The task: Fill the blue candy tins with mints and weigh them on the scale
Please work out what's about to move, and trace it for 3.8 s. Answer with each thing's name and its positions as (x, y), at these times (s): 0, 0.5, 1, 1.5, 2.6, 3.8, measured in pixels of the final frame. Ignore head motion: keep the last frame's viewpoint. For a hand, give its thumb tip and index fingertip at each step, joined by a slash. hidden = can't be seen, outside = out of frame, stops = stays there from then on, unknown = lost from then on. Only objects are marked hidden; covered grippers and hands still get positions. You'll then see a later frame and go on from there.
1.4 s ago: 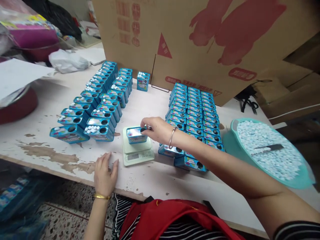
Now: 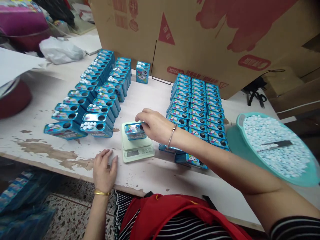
blue candy tin: (135, 131) (135, 131) (135, 131) (135, 131) (169, 151) (171, 154)
left hand: (117, 157)/(114, 151) (116, 157)/(114, 151) (117, 157)/(114, 151) (117, 156)/(115, 149) (170, 156)/(176, 146) (146, 111)/(142, 110)
right hand: (145, 124)/(136, 123) (158, 114)/(155, 112) (268, 155)/(276, 158) (268, 154)/(268, 156) unknown

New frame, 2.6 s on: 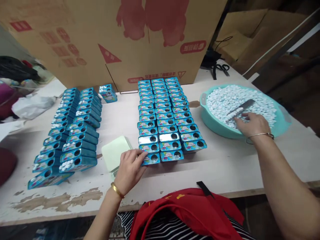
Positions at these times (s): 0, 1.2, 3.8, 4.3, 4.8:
blue candy tin: hidden (110, 139) (115, 148) stops
left hand: (146, 167)/(148, 155) (110, 136)/(107, 137) unknown

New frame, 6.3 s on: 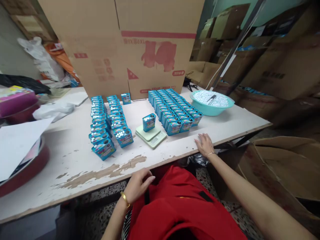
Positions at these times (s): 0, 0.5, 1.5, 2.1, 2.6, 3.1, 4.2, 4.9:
handful of white mints: hidden hidden hidden hidden hidden hidden (206, 95) (151, 111)
left hand: (155, 177)/(153, 180) (151, 152)/(149, 155) (149, 142)/(148, 140) (151, 142)/(151, 139) (150, 135)/(151, 132) (147, 121)/(145, 111) (148, 117)/(147, 107) (146, 142)/(148, 138)
right hand: (196, 140)/(198, 135) (195, 140)/(197, 134) (211, 106)/(215, 106) (214, 111)/(215, 111) (212, 108)/(216, 104) (199, 105)/(202, 102) (203, 94)/(203, 93) (149, 114)/(147, 114)

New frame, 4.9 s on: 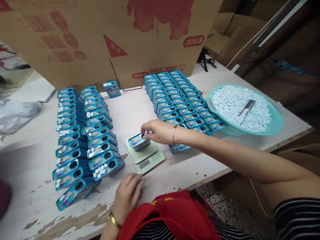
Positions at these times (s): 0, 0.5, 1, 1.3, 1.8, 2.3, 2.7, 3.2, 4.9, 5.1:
blue candy tin: (112, 89) (112, 89) (112, 89) (112, 89) (112, 89) (112, 89) (112, 89) (112, 89) (113, 88) (129, 115)
handful of white mints: (147, 131) (146, 127) (156, 134) (164, 139) (179, 148) (179, 179) (179, 180) (179, 180) hidden (178, 176)
left hand: (141, 184)/(144, 177) (139, 181)/(141, 176) (138, 180)/(141, 176) (138, 180)/(141, 174) (160, 162)/(159, 159) (148, 142)/(149, 138) (134, 145)/(136, 134) (141, 147)/(143, 135) (116, 90)/(113, 85) (132, 114)/(128, 108)
right hand: (145, 137)/(142, 136) (140, 132)/(138, 132) (145, 137)/(137, 132) (145, 131)/(146, 133) (172, 144)/(168, 145) (169, 170)/(168, 177) stops

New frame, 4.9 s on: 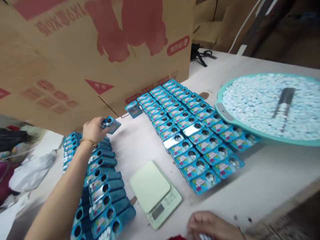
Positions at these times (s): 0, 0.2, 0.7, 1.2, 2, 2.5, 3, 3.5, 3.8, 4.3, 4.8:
blue candy tin: (110, 125) (128, 157) (148, 185) stops
handful of white mints: hidden outside outside (200, 235) hidden hidden hidden hidden hidden hidden hidden
left hand: (112, 129)/(108, 123) (128, 162)/(123, 153) (134, 215)/(127, 196) outside/(115, 239) outside/(124, 228) outside/(122, 228) (132, 227)/(128, 209) (138, 211)/(135, 203) (138, 207)/(137, 204) (136, 206)/(135, 201) (135, 204)/(135, 201)

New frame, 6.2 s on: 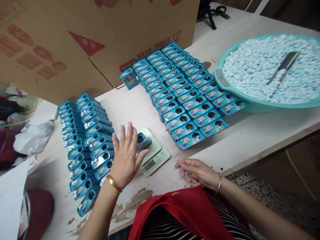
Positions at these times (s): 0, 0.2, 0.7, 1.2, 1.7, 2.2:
blue candy tin: (142, 141) (142, 141) (131, 120) (128, 80) (130, 85) (130, 85)
blue candy tin: hidden hidden hidden hidden (112, 176) (132, 155)
left hand: (146, 151)/(137, 129) (138, 158)/(137, 140) (132, 120)/(128, 113) (130, 83)/(127, 76) (116, 186)/(115, 178) (134, 163)/(130, 161)
right hand: (180, 164)/(176, 168) (180, 163)/(176, 168) (177, 159)/(173, 168) (177, 157)/(172, 166) (175, 170)/(174, 172) (175, 171)/(175, 171)

